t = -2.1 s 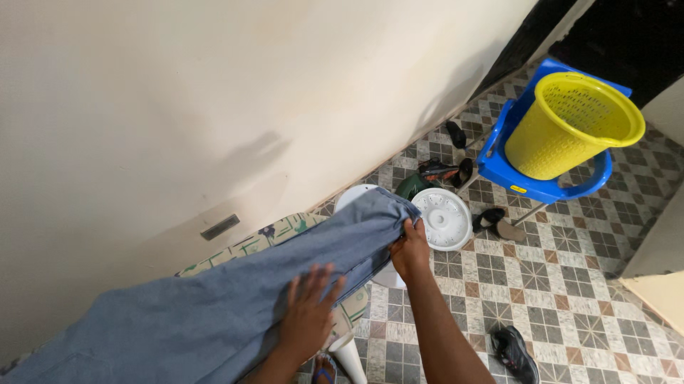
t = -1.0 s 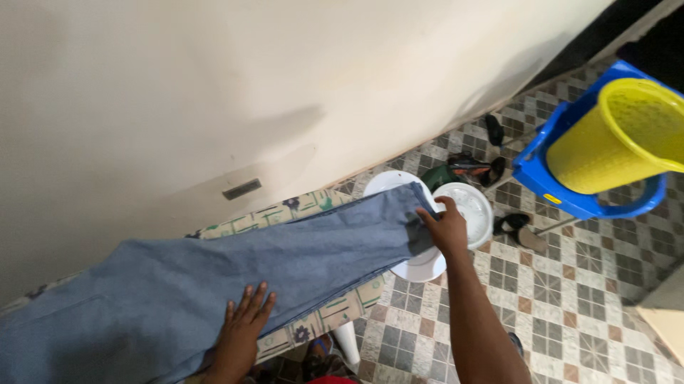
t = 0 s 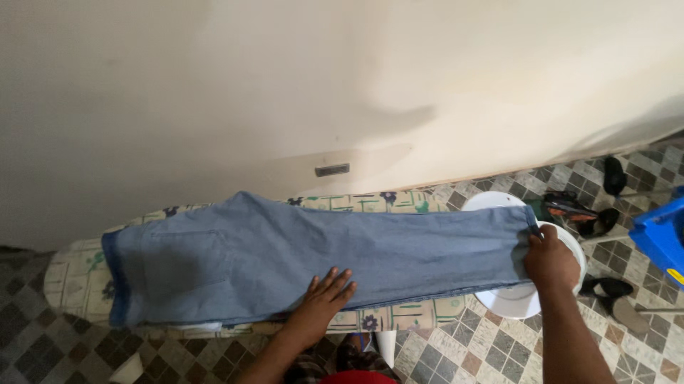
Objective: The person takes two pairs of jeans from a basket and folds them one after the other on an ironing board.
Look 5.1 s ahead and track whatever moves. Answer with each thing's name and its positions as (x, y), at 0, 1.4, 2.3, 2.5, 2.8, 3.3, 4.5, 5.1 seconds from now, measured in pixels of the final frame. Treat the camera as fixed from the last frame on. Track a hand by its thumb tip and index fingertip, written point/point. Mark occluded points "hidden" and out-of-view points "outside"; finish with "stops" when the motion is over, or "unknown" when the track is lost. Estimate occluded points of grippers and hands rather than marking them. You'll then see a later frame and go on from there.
light blue jeans: (310, 259) (299, 256) (307, 262) (302, 264) (308, 264) (300, 261) (354, 251) (364, 255)
left hand: (323, 310)/(354, 283) (289, 277)/(276, 247) (206, 276)/(183, 257) (220, 280)/(201, 257) (220, 281)/(201, 257) (231, 280)/(213, 255) (488, 269)/(490, 238) (503, 240)/(508, 228)
right hand: (533, 237)/(541, 230) (434, 240)/(447, 217) (232, 288)/(227, 261) (232, 273)/(231, 246) (269, 253)/(273, 227) (341, 250)/(354, 226) (502, 253)/(509, 229) (513, 263)/(541, 236)

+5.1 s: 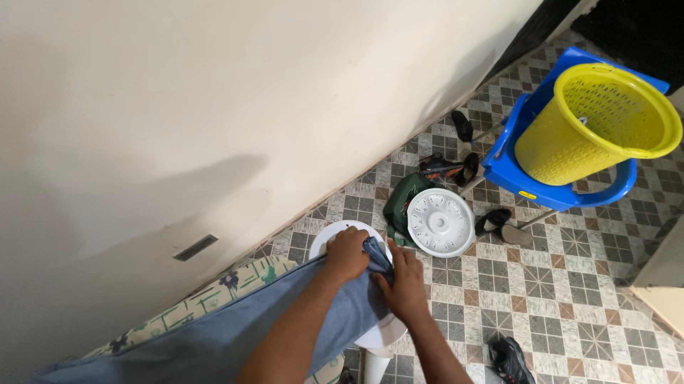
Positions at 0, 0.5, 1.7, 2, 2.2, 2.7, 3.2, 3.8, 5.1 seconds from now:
light blue jeans: (219, 343) (175, 367) (138, 377) (141, 370) (137, 378) outside outside outside outside
left hand: (364, 254)/(366, 240) (328, 255)/(335, 234) (298, 303)/(299, 275) (302, 316)/(297, 277) (300, 314)/(294, 276) (277, 323)/(264, 291) (151, 317)/(201, 298) (165, 355)/(142, 326) outside/(119, 367)
right hand: (375, 278)/(389, 241) (362, 308)/(357, 277) (266, 333)/(280, 291) (286, 338)/(288, 304) (305, 329)/(294, 309) (310, 302)/(317, 268) (187, 345)/(198, 307) (169, 368)/(178, 329) outside/(69, 376)

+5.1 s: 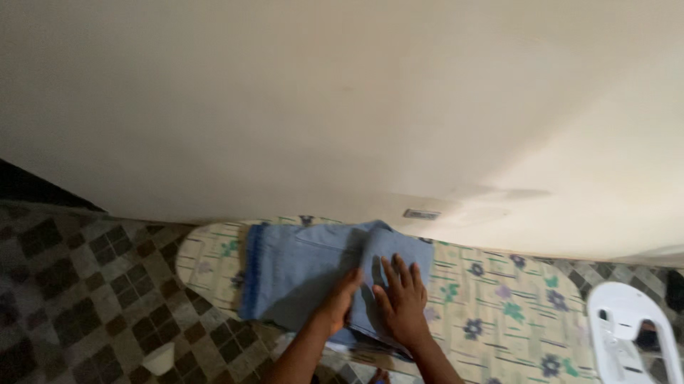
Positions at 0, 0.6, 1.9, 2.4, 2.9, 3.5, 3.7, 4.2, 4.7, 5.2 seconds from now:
light blue jeans: (337, 277) (334, 276) (362, 273) (368, 289) (376, 282) (375, 285) (375, 289) (356, 283) (380, 342) outside
left hand: (360, 274)/(368, 273) (264, 251)/(261, 240) (335, 254)/(345, 244) (371, 266)/(381, 244) (389, 286)/(398, 253) (385, 279)/(387, 248) (378, 277)/(384, 249) (345, 271)/(329, 249) (354, 288)/(368, 306) outside
right hand: (376, 289)/(385, 261) (336, 283)/(348, 255) (353, 281)/(359, 254) (392, 303)/(394, 278) (380, 281)/(400, 257) (390, 282)/(408, 265) (388, 282)/(408, 264) (387, 278)/(424, 274) (425, 348)/(429, 332) outside

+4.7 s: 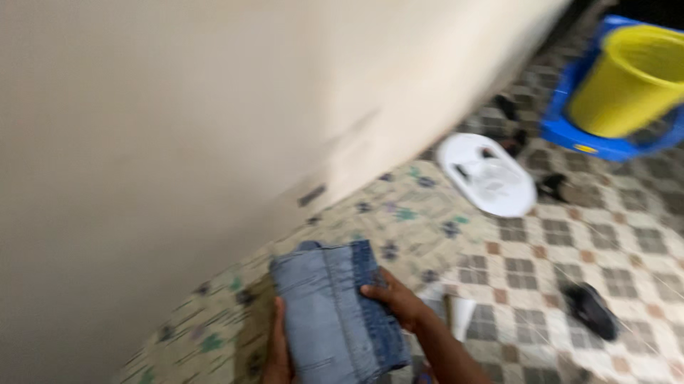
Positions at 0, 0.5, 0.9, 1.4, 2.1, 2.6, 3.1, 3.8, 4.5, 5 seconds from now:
light blue jeans: (337, 309) (554, 301) (619, 276) (604, 202) (672, 149) (674, 111) (655, 40) (641, 49) hidden hidden
left hand: (283, 294)/(312, 292) (502, 259)/(538, 271) (582, 229)/(608, 248) (577, 155)/(598, 182) (634, 120)/(634, 140) (666, 94)/(641, 102) (647, 27)/(624, 30) (639, 41)/(622, 50) outside/(640, 103) outside/(618, 261)
right hand: (364, 284)/(367, 267) (605, 290)/(583, 273) (674, 289)/(651, 279) (659, 208)/(640, 207) outside outside outside/(683, 32) (669, 50)/(642, 60) (674, 45)/(630, 73) (608, 147)/(583, 185)

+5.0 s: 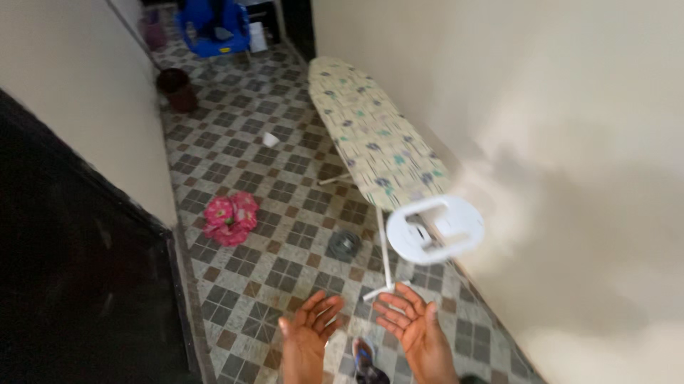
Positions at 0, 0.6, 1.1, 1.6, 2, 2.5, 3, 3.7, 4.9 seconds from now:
black jeans with white pockets: (217, 13) (217, 13) (217, 13) (217, 13) (217, 13) (217, 13) (217, 13) (217, 13) (206, 43)
left hand: (279, 317)/(321, 292) (235, 187)/(270, 176) (210, 126)/(239, 118) (193, 85)/(219, 79) (161, 50)/(188, 53) (134, 31)/(160, 32) (133, 17)/(155, 13) outside outside
right hand: (437, 304)/(399, 286) (345, 154)/(322, 162) (297, 99)/(283, 115) (270, 51)/(257, 65) (249, 21)/(233, 31) (205, 0)/(193, 11) outside outside (227, 25)/(233, 32)

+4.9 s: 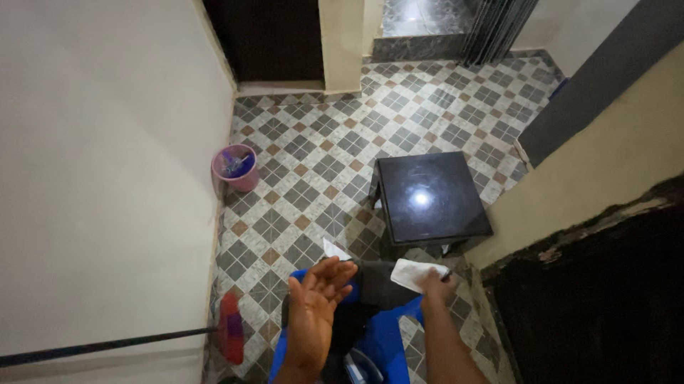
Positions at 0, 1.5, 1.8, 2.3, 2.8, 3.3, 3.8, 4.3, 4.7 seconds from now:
black jeans with white pockets: (374, 290) outside outside outside outside hidden hidden hidden hidden
left hand: (289, 280)/(336, 261) (461, 317)/(494, 320) (538, 328)/(564, 339) outside outside unknown
right hand: (434, 267)/(440, 274) outside outside outside unknown

